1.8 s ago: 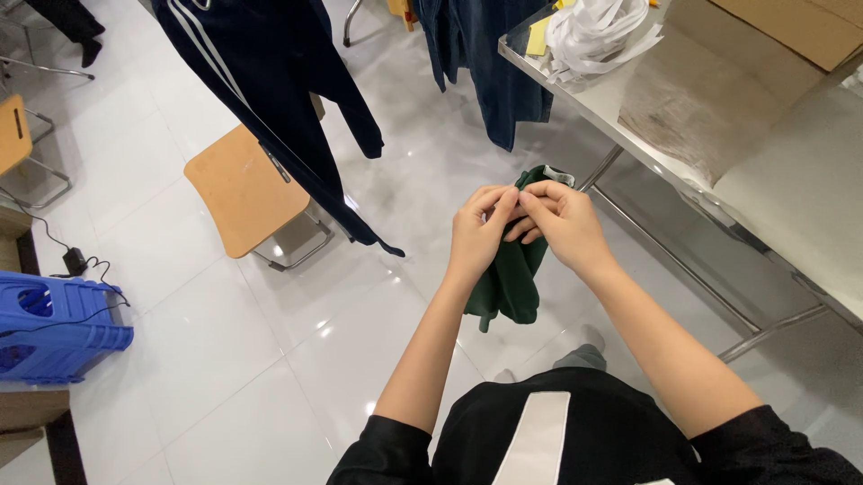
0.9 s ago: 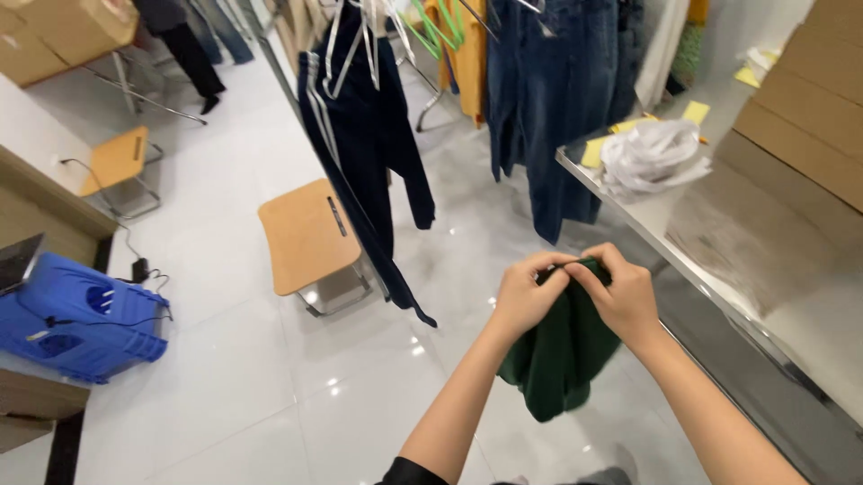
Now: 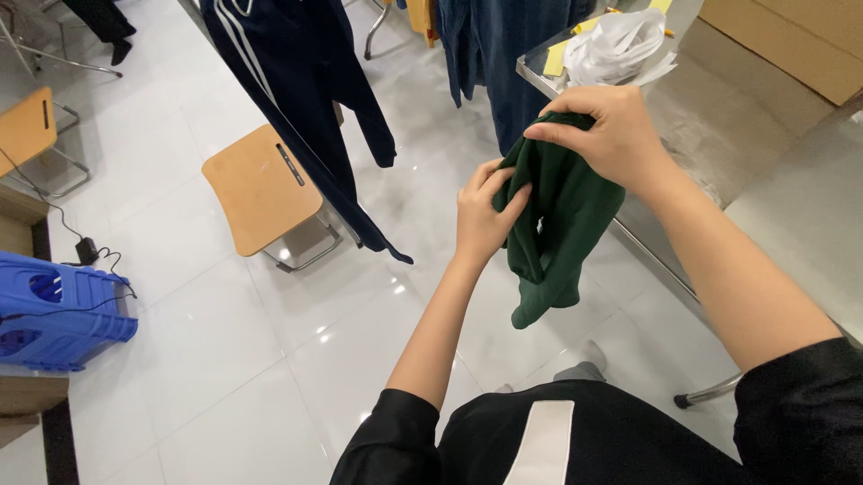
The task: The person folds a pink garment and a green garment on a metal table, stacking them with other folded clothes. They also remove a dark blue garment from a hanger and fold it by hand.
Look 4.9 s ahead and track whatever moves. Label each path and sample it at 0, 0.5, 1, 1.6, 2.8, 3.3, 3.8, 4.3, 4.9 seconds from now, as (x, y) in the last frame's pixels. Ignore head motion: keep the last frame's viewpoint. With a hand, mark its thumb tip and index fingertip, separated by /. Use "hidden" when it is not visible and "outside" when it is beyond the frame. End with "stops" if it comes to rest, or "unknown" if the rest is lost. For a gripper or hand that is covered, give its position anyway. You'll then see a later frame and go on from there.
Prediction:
green T-shirt: (560, 216) (580, 232) (610, 199) (606, 206) (814, 156) outside outside hidden outside
left hand: (525, 187)/(521, 175) (539, 196)/(541, 183) (507, 242)/(508, 243) (461, 212)/(464, 210) (571, 65)/(567, 61) outside outside unknown
right hand: (527, 131)/(543, 128) (553, 136)/(570, 133) (639, 84)/(655, 87) (705, 133)/(706, 126) outside unknown

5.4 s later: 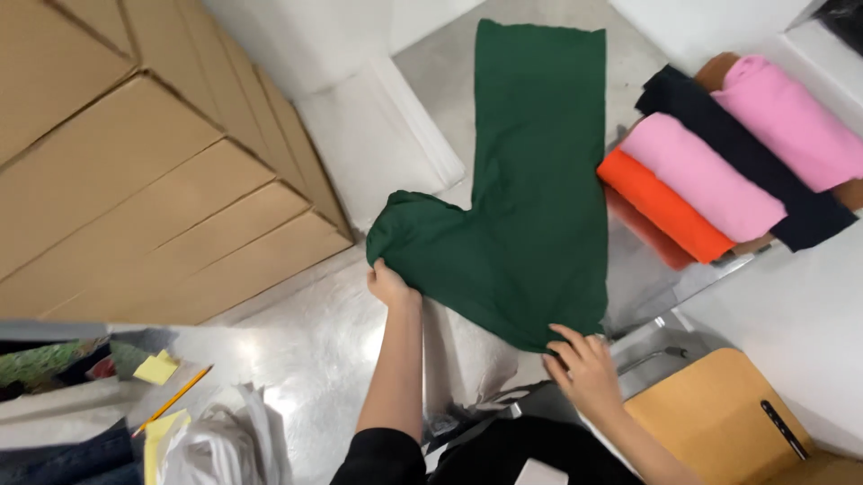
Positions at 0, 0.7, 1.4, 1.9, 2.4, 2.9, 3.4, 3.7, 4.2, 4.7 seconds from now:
green T-shirt: (526, 195) (518, 212) (513, 231) (501, 240) (499, 235) (510, 230) (512, 221) (516, 233) (512, 250) (513, 277)
left hand: (387, 254)/(381, 254) (358, 287)/(354, 283) (365, 287)/(361, 291) (351, 293)/(343, 289) (463, 296)/(463, 270) (448, 363)/(441, 324) (448, 375)/(456, 352) (444, 375)/(457, 358) (440, 359)/(441, 344) (445, 375)/(470, 366)
right hand: (545, 356)/(547, 351) (458, 268)/(448, 253) (439, 324)/(430, 293) (409, 331)/(402, 297) (450, 248)/(453, 244) (548, 271)/(573, 249) (523, 242)/(528, 236) (533, 229)/(534, 221) (535, 340)/(531, 307) (558, 395)/(536, 373)

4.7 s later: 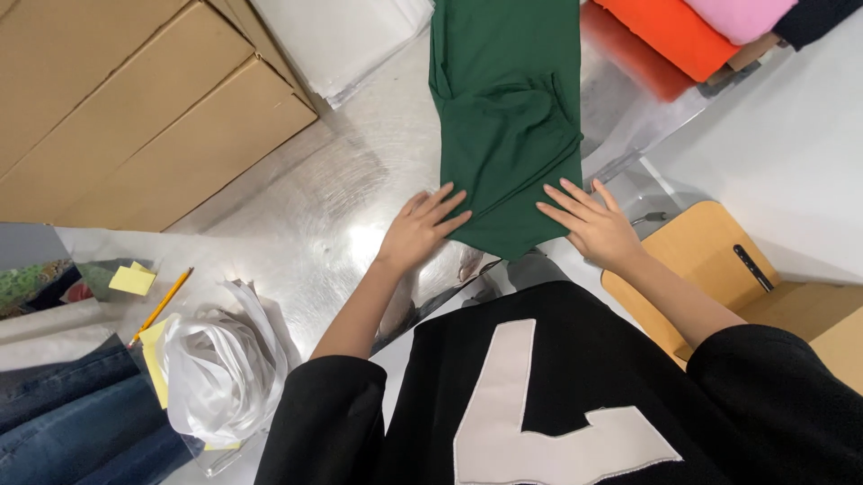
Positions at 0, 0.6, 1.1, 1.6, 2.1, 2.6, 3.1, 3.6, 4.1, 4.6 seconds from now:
green T-shirt: (508, 108) (507, 77) (507, 73) (506, 74) (507, 43) (505, 46) (506, 51) (502, 58) (500, 51) (507, 64)
left hand: (443, 231)/(469, 215) (455, 176)/(449, 184) (450, 174)/(448, 179) (458, 185)/(454, 178) (456, 197)/(458, 184) (457, 188)/(455, 182) (460, 196)/(458, 184) (452, 182)/(440, 191) (465, 198)/(460, 176) (455, 181)/(455, 165)
right hand: (561, 228)/(539, 206) (584, 156)/(597, 137) (577, 177)/(586, 154) (547, 207)/(545, 190) (565, 179)/(558, 175) (573, 174)/(575, 168) (579, 187)/(577, 172) (573, 165)/(591, 172) (554, 190)/(556, 173) (567, 165)/(571, 154)

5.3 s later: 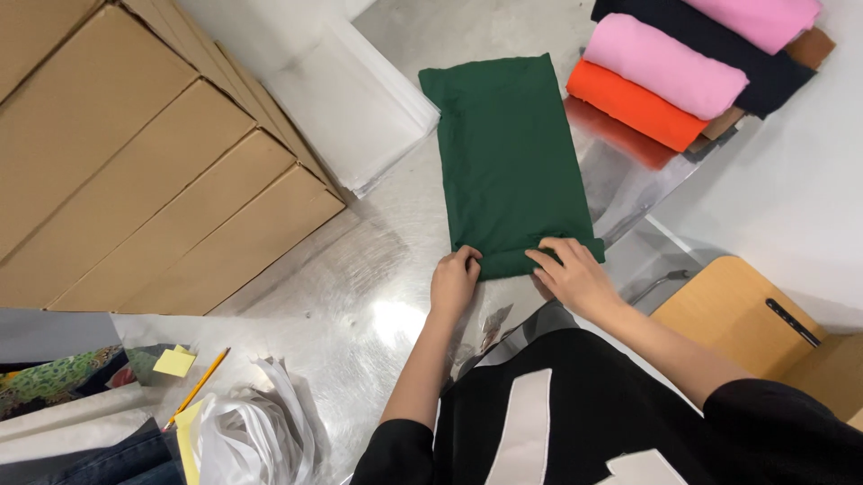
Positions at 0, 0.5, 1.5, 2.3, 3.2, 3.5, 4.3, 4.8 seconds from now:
left hand: (472, 260)/(477, 259) (519, 267)/(517, 250) (518, 265)/(509, 255) (541, 254)/(543, 244) (516, 225)/(513, 212) (514, 214)/(506, 210) (518, 202)/(513, 192) (515, 180)/(509, 174)
right hand: (540, 264)/(531, 251) (536, 252)/(538, 250) (556, 239)/(559, 239) (544, 204)/(568, 213) (548, 192)/(553, 190) (541, 219)/(539, 199) (536, 201)/(533, 188) (535, 184)/(535, 166)

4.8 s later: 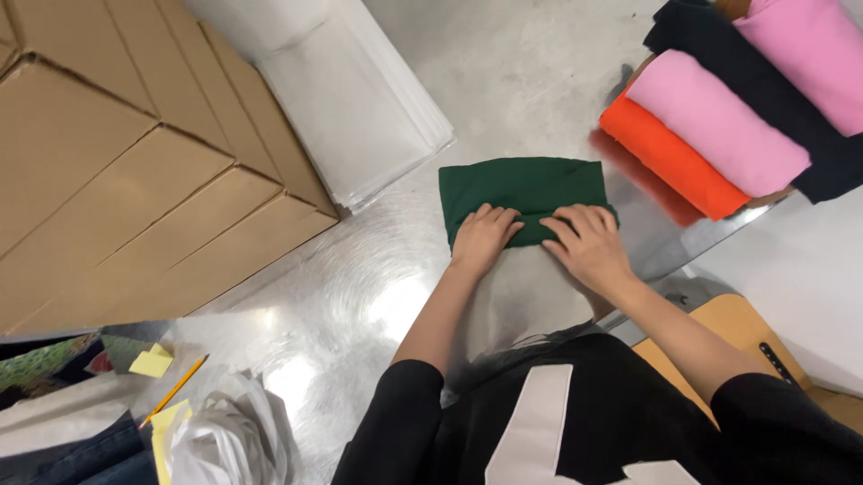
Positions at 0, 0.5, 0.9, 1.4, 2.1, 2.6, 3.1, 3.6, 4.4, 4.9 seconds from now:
green T-shirt: (526, 202) (522, 187) (511, 177) (505, 165) (533, 239) (802, 119) (802, 78) (819, 79) (792, 103) (792, 103)
left hand: (521, 227)/(517, 216) (517, 218)/(507, 206) (503, 183)/(495, 175) (495, 168)/(483, 166) (484, 250)/(486, 224) (688, 61)/(721, 44) (669, 51)/outside (759, 110)/(777, 62) (508, 390)/(491, 363) (467, 432)/(457, 397)
right hand: (543, 240)/(546, 219) (536, 187)/(541, 187) (520, 192)/(523, 176) (519, 161)/(527, 143) (561, 260)/(570, 232) (830, 160)/outside (854, 131)/outside outside (574, 350)/(565, 314) (590, 362)/(567, 329)

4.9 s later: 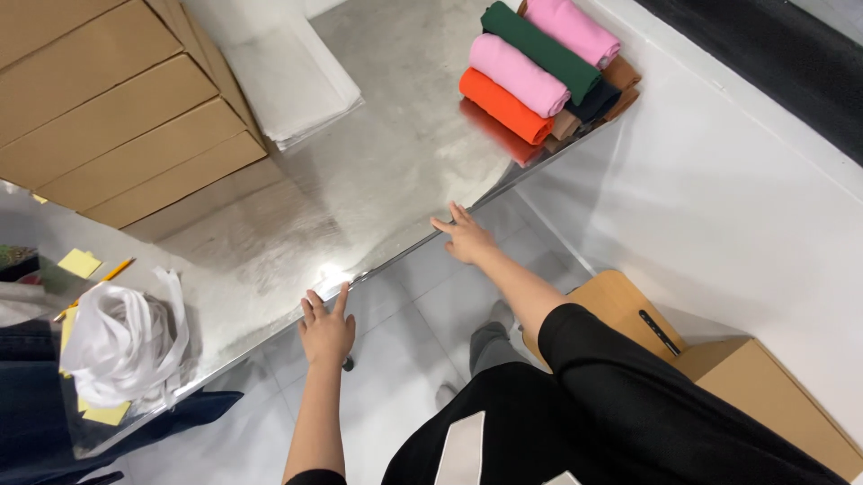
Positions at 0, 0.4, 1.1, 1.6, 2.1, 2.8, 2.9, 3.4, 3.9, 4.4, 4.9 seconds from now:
left hand: (352, 316)/(344, 285) (344, 319)/(334, 288) (235, 367)/(238, 373) outside unknown
right hand: (447, 244)/(430, 221) (448, 240)/(434, 217) (251, 300)/(225, 278) (92, 456)/(66, 462) outside unknown

